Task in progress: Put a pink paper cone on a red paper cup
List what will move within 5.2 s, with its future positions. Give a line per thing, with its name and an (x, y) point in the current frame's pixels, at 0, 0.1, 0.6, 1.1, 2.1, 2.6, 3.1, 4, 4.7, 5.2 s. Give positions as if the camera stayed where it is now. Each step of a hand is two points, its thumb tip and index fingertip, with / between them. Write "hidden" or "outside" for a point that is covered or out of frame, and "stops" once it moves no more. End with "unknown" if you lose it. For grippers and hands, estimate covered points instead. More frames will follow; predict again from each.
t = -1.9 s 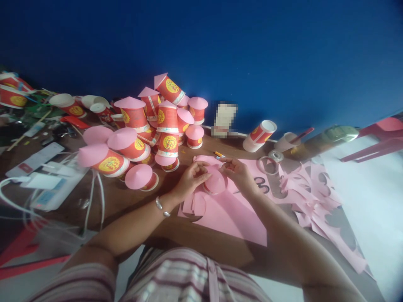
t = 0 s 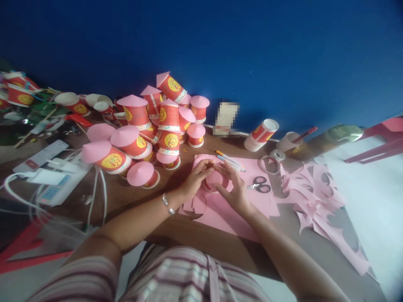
left hand: (213, 168)/(215, 164) (213, 167)/(215, 165) (216, 168)/(215, 165) (216, 168)/(215, 165) (217, 182)/(217, 156) (220, 190)/(222, 162) (214, 187)/(221, 164) (213, 178)/(220, 166) (217, 170)/(220, 170) (219, 166)/(220, 167)
right hand: (213, 183)/(225, 159) (213, 183)/(225, 158) (214, 183)/(229, 157) (213, 183)/(227, 158) (223, 185)/(238, 162) (219, 185)/(233, 164) (218, 187)/(233, 164) (220, 186)/(233, 162) (219, 185)/(230, 161) (221, 182)/(229, 157)

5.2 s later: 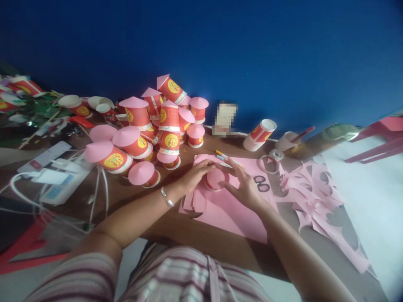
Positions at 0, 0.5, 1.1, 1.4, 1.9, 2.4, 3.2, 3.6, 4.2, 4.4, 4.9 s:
red paper cup with pink cone top: (215, 180) (215, 180) (217, 179) (213, 173) (204, 168) (203, 171) (201, 168) (201, 168) (202, 170) (203, 172) (205, 174)
left hand: (218, 165)/(219, 167) (218, 166)/(219, 166) (219, 194)/(219, 165) (218, 185)/(214, 163) (211, 179)/(204, 159) (206, 180)/(199, 160) (209, 176)/(201, 165) (208, 177)/(199, 166) (207, 181)/(201, 166) (208, 181)/(203, 166) (211, 184)/(210, 168)
right hand: (220, 181)/(227, 157) (219, 182)/(225, 157) (224, 185)/(236, 159) (232, 177)/(240, 159) (227, 187)/(228, 195) (227, 189)/(223, 193) (213, 199)/(211, 199) (210, 201)/(206, 200) (208, 201)/(207, 203) (211, 197)/(211, 200) (234, 162)/(234, 163)

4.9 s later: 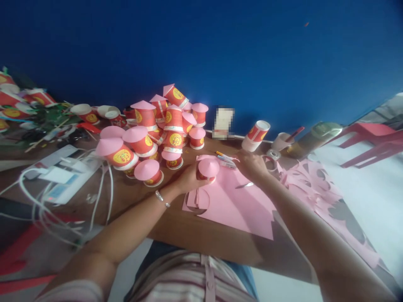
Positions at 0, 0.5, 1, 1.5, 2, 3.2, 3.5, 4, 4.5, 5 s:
left hand: (214, 179)/(212, 164) (213, 179)/(210, 167) (213, 179)/(208, 168) (214, 178)/(208, 164) (214, 180)/(215, 164) (211, 183)/(208, 156) (208, 182)/(207, 155) (212, 182)/(210, 158) (211, 182)/(209, 157) (196, 168)/(200, 154)

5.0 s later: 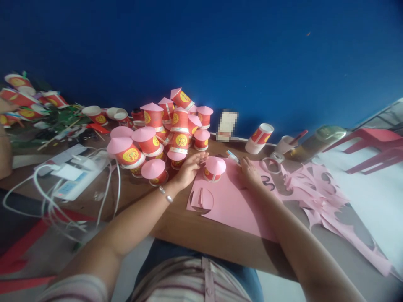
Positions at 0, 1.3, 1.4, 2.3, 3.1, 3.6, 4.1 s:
red paper cup with pink cone top: (214, 169) (214, 169) (214, 169) (217, 177) (215, 170) (219, 172) (224, 176)
bunch of white pens: (232, 157) (234, 167) (234, 169) (240, 172) stops
left hand: (201, 168)/(205, 154) (205, 163)/(201, 165) (205, 165)/(203, 164) (224, 188)/(225, 171) (221, 181)/(219, 168) (225, 186)/(219, 165) (225, 188)/(222, 171)
right hand: (240, 166)/(236, 158) (234, 172)/(232, 165) (234, 172)/(233, 169) (237, 174)/(240, 155) (236, 176)/(237, 166) (221, 190)/(224, 172) (223, 190)/(221, 176)

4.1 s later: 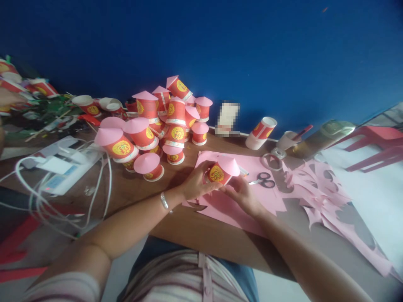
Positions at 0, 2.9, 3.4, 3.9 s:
red paper cup with pink cone top: (222, 172) hidden (127, 109) (127, 109)
bunch of white pens: (242, 170) (242, 170) (242, 170) (233, 166)

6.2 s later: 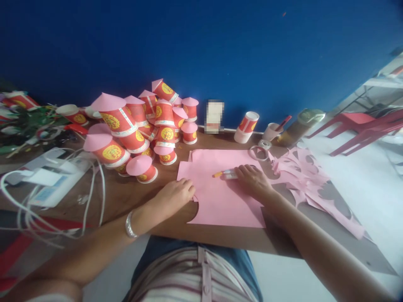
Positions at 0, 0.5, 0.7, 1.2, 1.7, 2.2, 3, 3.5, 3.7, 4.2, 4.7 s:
pink paper sheet with round cutout: (224, 194) (219, 193) (219, 193) (222, 184) (225, 177) (225, 173) (222, 179) (224, 178) (225, 178) (224, 179) (213, 180)
bunch of white pens: (227, 174) (239, 159) (233, 160) (218, 166) (225, 149) (225, 151) (224, 155) (228, 155) stops
left hand: (185, 195)/(188, 197) (179, 190)/(185, 192) (181, 190)/(186, 191) (183, 186)/(188, 188) (191, 177)/(195, 180) (194, 181)/(197, 182) (203, 209)/(202, 201) (205, 206)/(203, 210) (205, 207)/(203, 210) (204, 208)/(207, 209) (197, 196)/(203, 196)
right hand: (239, 174)/(237, 172) (248, 163)/(245, 159) (244, 163)/(239, 161) (232, 165)/(226, 164) (237, 152)/(231, 149) (233, 152)/(231, 150) (234, 155)/(229, 153) (237, 158)/(230, 152) (237, 158)/(231, 151) (231, 160)/(231, 151) (230, 193)/(222, 171)

